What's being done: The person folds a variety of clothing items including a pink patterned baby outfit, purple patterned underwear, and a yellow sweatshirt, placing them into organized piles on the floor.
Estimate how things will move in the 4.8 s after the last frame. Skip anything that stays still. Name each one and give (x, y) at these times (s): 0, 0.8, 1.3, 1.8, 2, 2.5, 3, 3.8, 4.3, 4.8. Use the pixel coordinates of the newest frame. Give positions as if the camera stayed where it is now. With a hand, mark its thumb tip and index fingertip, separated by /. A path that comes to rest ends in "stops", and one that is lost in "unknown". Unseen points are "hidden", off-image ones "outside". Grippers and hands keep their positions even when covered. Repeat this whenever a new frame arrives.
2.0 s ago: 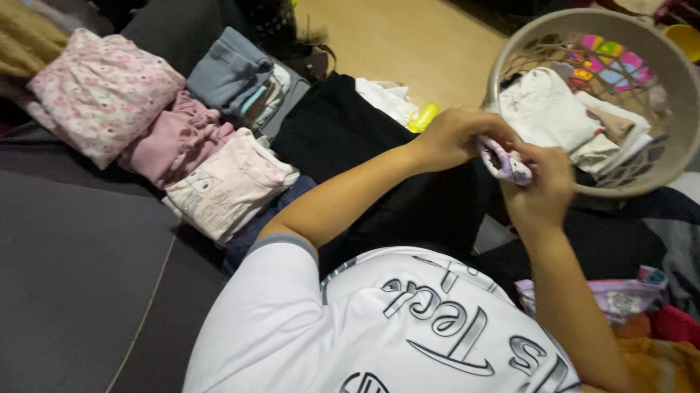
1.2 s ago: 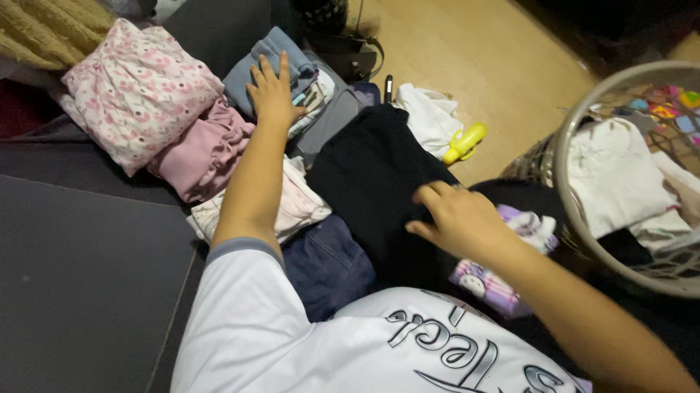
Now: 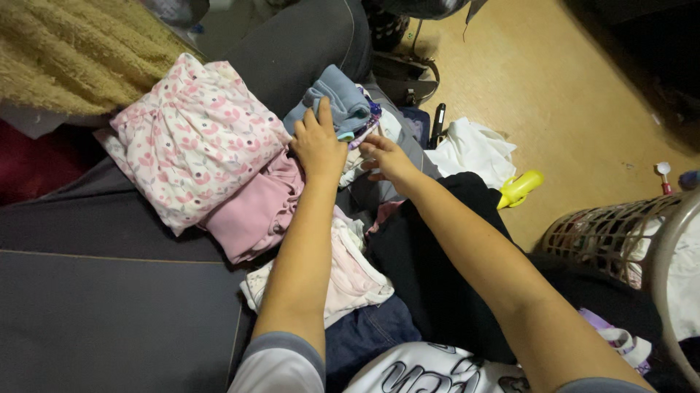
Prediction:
purple plaid top with white straps: (615, 341) (615, 341) (615, 341) (615, 341) (615, 341) (615, 341) (615, 341) (615, 341) (615, 341) (532, 372)
purple plaid Hello Kitty shorts: (366, 128) (366, 111) (357, 133) (379, 69) (408, 51) (667, 247) outside outside outside outside
folded blue-gray pants: (331, 104) (329, 97) (318, 94) (311, 79) (328, 84) (322, 126) stops
left hand: (345, 138)/(324, 97) (357, 134)/(315, 90) (327, 118)/(297, 93) (324, 112)/(294, 83) (348, 127)/(321, 91) (384, 166)/(374, 103) outside outside outside (555, 331)/(558, 300)
right hand: (367, 147)/(362, 139) (361, 125)/(362, 125) (373, 122)/(360, 117) (399, 76)/(376, 65) (440, 60)/(416, 43) outside/(698, 211) outside outside outside outside

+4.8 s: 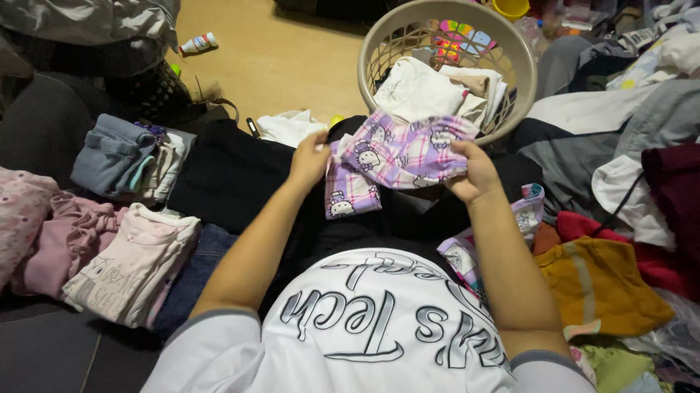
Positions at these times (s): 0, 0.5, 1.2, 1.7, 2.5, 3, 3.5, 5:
purple plaid top with white straps: (351, 186) (328, 183) (337, 167) (350, 146) hidden hidden hidden hidden
purple plaid Hello Kitty shorts: (410, 150) (381, 143) (406, 169) (388, 169) (355, 170) (349, 169) (355, 165) (483, 96)
lilac heart-patterned tank top: (492, 240) (492, 240) (492, 240) (492, 240) (492, 240) (492, 240) (492, 240) (507, 200)
left hand: (333, 148)/(326, 132) (326, 173)/(331, 162) (325, 164)/(323, 140) (346, 161)/(334, 125) (355, 174)/(351, 152) (341, 172)/(337, 160) (352, 169)/(349, 152) (461, 123)/(462, 101)
right hand: (453, 142)/(443, 133) (423, 127)/(410, 121) (436, 167)/(426, 157) (436, 160)/(434, 145) (331, 157)/(343, 128) (339, 185)/(335, 151) (348, 187)/(350, 141) (519, 170)/(529, 158)

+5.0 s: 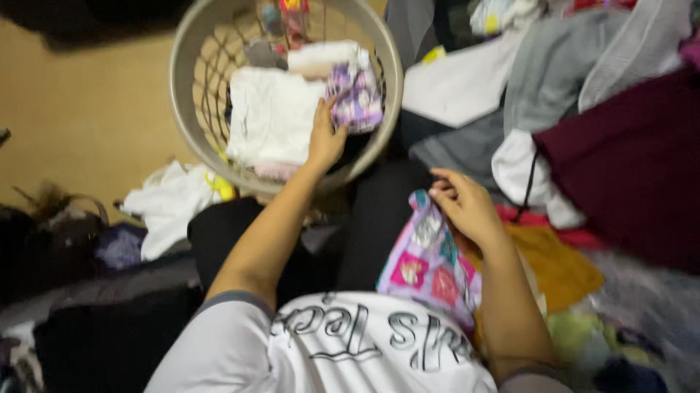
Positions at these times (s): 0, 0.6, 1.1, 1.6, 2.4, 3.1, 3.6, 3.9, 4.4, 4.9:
purple plaid Hello Kitty shorts: (354, 98) (355, 178) stops
lilac heart-patterned tank top: (430, 267) outside outside outside outside outside outside outside (240, 379) (248, 334)
left hand: (344, 128)/(334, 100) (379, 263)/(382, 253) outside (239, 358)/(246, 317) (99, 295)/(64, 265) (55, 277)/(43, 265) (241, 384)/(235, 366) (238, 370)/(235, 355) (207, 332)/(183, 311) (220, 253)/(208, 233)
right hand: (428, 196)/(433, 171) (408, 253)/(399, 243) outside (329, 377)/(295, 354) (337, 197)/(312, 151) (327, 185)/(314, 151) (365, 285)/(358, 283) (362, 287)/(350, 283) (335, 245)/(321, 225) (271, 222)/(248, 206)

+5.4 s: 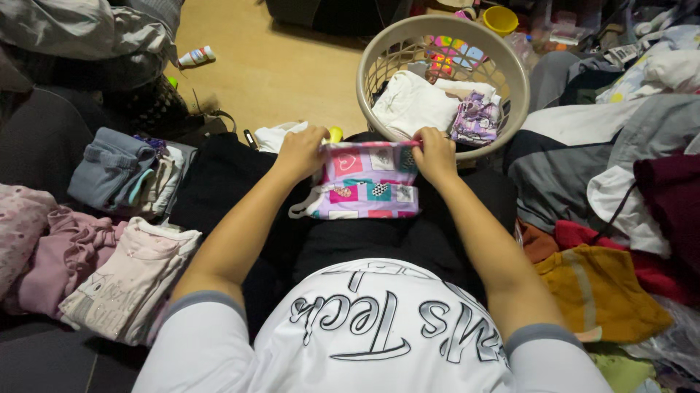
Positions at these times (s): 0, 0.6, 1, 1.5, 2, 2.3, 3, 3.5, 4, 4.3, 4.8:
lilac heart-patterned tank top: (366, 181) (367, 176) (369, 178) (365, 180) (367, 188) (371, 187) (376, 190) (401, 181) (393, 183) (363, 184) (364, 187)
left hand: (325, 152)/(325, 137) (348, 197)/(335, 186) (339, 190)/(336, 182) (342, 162)/(339, 134) (335, 161)/(330, 150) (331, 185)/(332, 174) (375, 208)/(374, 174) (397, 198)/(395, 166) (337, 145)/(338, 136) (330, 156)/(334, 157) (340, 177)/(335, 161)
right hand: (413, 150)/(417, 141) (398, 200)/(401, 195) (418, 197)/(420, 186) (409, 162)/(407, 142) (408, 153)/(411, 147) (423, 177)/(427, 174) (403, 172)/(388, 183) (454, 151)/(448, 153) (423, 160)/(425, 146) (355, 177)/(360, 157) (397, 180)/(399, 173)

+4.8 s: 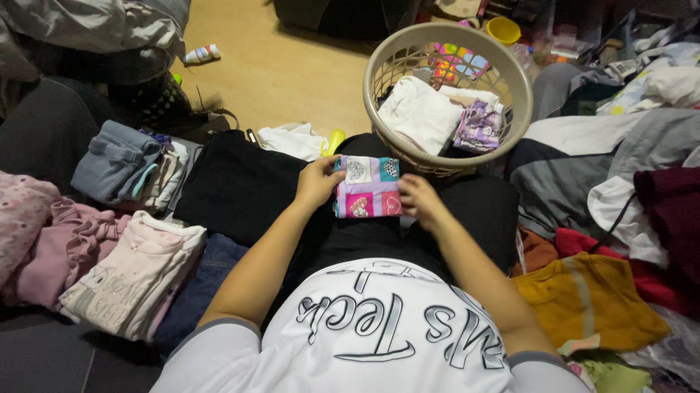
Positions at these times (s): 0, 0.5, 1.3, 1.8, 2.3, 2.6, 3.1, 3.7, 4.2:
lilac heart-patterned tank top: (367, 187) (385, 177) (389, 174) (409, 172) (430, 137) (433, 134) (408, 113) (402, 119) (402, 119)
left hand: (344, 175)/(340, 159) (345, 170)/(346, 185) (381, 168)/(395, 170) (401, 165)/(415, 168) (428, 133)/(426, 134) (434, 130)/(432, 130) (406, 121)/(399, 115) (386, 158)/(385, 152) (299, 156)/(296, 144)
right hand: (400, 181)/(403, 174) (400, 168)/(395, 163) (402, 194)/(412, 174) (414, 185)/(414, 175) (436, 149)/(432, 147) (442, 149)/(436, 150) (446, 144)/(445, 143) (425, 125)/(439, 122) (421, 136)/(444, 120)

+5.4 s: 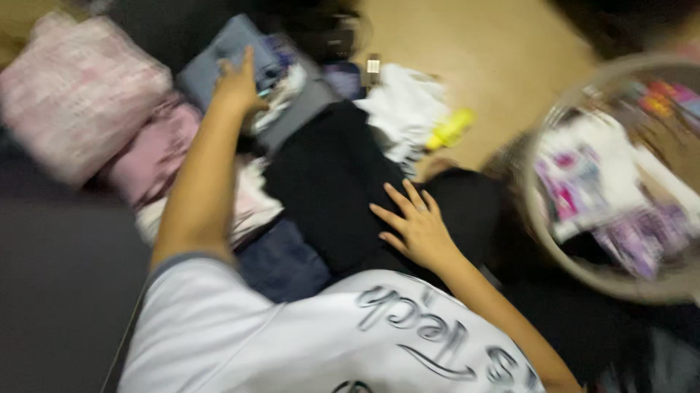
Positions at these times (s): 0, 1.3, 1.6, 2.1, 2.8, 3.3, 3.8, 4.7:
mustard yellow sweatshirt: hidden outside outside (515, 328) outside outside (679, 211) (521, 242)
left hand: (267, 105)/(247, 47) outside outside (573, 264)/(559, 299) (608, 307)/(618, 299) outside outside (461, 240)/(446, 223)
right hand: (383, 236)/(375, 206) outside outside (575, 392)/(604, 383) outside outside outside (599, 364)/(599, 361)

